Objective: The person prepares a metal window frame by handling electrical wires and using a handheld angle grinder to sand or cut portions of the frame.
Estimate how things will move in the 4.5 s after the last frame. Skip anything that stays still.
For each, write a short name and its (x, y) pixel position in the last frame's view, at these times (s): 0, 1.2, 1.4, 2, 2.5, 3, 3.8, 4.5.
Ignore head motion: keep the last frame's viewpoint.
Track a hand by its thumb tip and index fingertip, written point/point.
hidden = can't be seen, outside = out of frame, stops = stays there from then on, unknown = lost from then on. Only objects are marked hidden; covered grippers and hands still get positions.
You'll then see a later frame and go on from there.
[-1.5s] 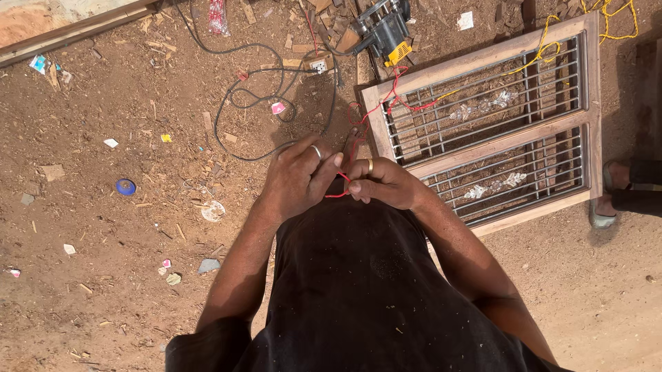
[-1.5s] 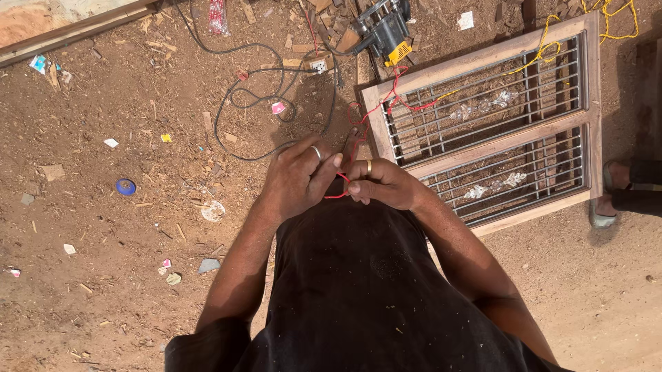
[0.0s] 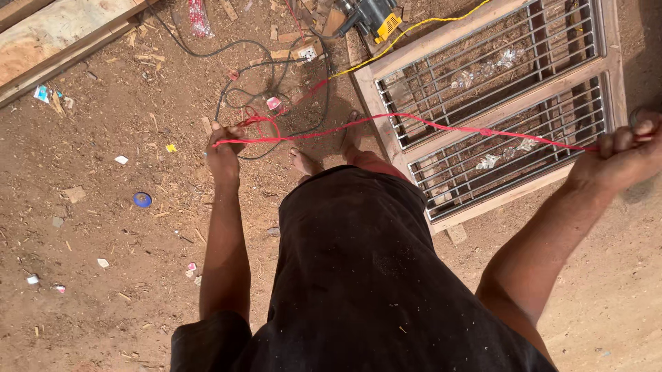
red electrical wire: (398, 116) (247, 190) (231, 174) (407, 181) (466, 87) (367, 88) (349, 149) (338, 151)
left hand: (213, 127)/(235, 132) (108, 248)/(161, 253) (102, 210)/(149, 217) (408, 108)/(396, 104) (395, 122)/(395, 97) (353, 116)/(352, 100) (328, 121)/(333, 123) (319, 126)/(326, 129)

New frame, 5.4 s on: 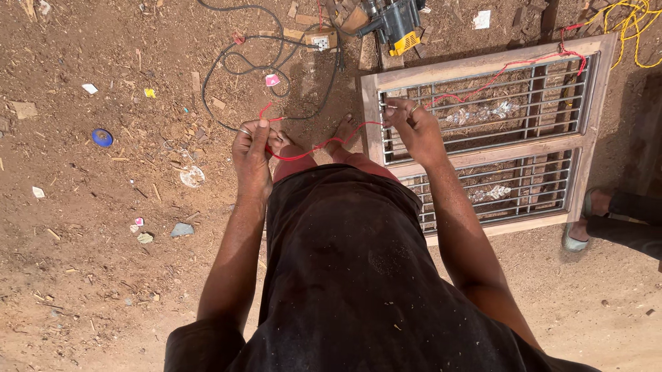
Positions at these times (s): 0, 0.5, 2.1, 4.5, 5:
red electrical wire: (316, 150) (336, 126) (307, 95) (325, 86) outside
wooden socket box with white outlet plate: (321, 41) (321, 41) (322, 54) outside outside
left hand: (263, 123)/(268, 128) (293, 106)/(295, 113) (276, 105)/(272, 107) (309, 95)/(306, 105) outside
right hand: (387, 113)/(386, 103) (410, 100)/(403, 94) (334, 46)/(343, 56) outside (343, 56)/(343, 49)

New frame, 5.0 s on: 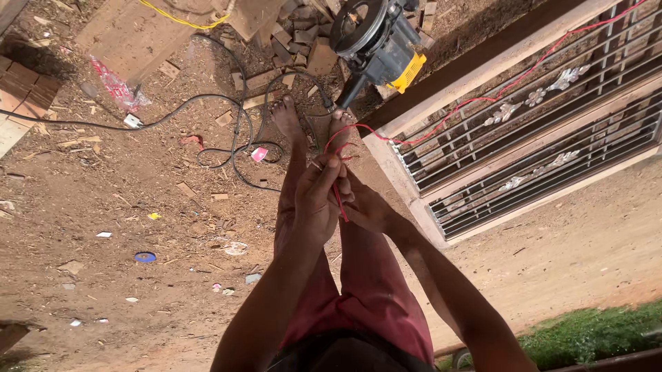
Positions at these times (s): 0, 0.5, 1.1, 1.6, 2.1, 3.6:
red electrical wire: (357, 127) (373, 204) (357, 108) outside (292, 1) (296, 2)
left hand: (332, 163)/(337, 168) (234, 151)/(254, 154) (234, 137)/(244, 166) outside outside outside
right hand: (341, 212)/(334, 189) (495, 240)/(497, 239) (463, 90)/(467, 72) (381, 225)/(376, 217) (371, 244)/(366, 237) (366, 244)/(360, 239)

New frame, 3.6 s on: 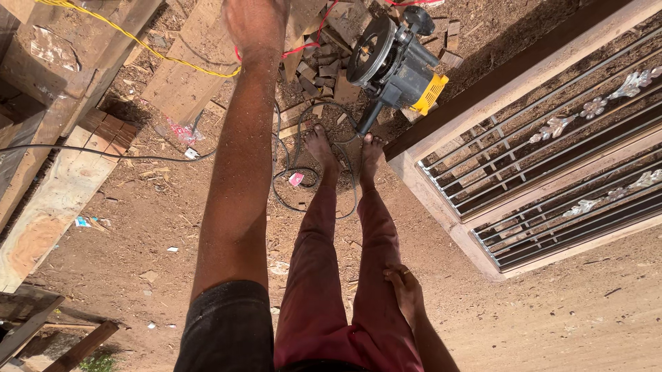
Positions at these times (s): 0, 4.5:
red electrical wire: (305, 46) (303, 64)
left hand: outside outside/(269, 5)

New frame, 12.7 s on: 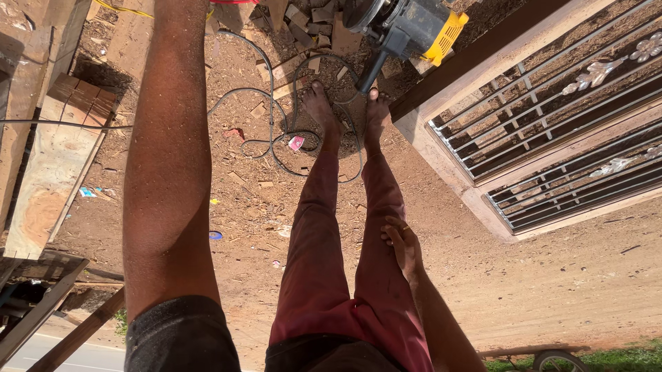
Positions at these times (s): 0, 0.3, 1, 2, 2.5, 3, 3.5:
right hand: (389, 227)/(387, 219) (389, 225)/(386, 217) (401, 209)/(402, 200) (429, 213)/(425, 201) (438, 196)/(428, 187) (398, 156)/(397, 144) (299, 114)/(311, 107)

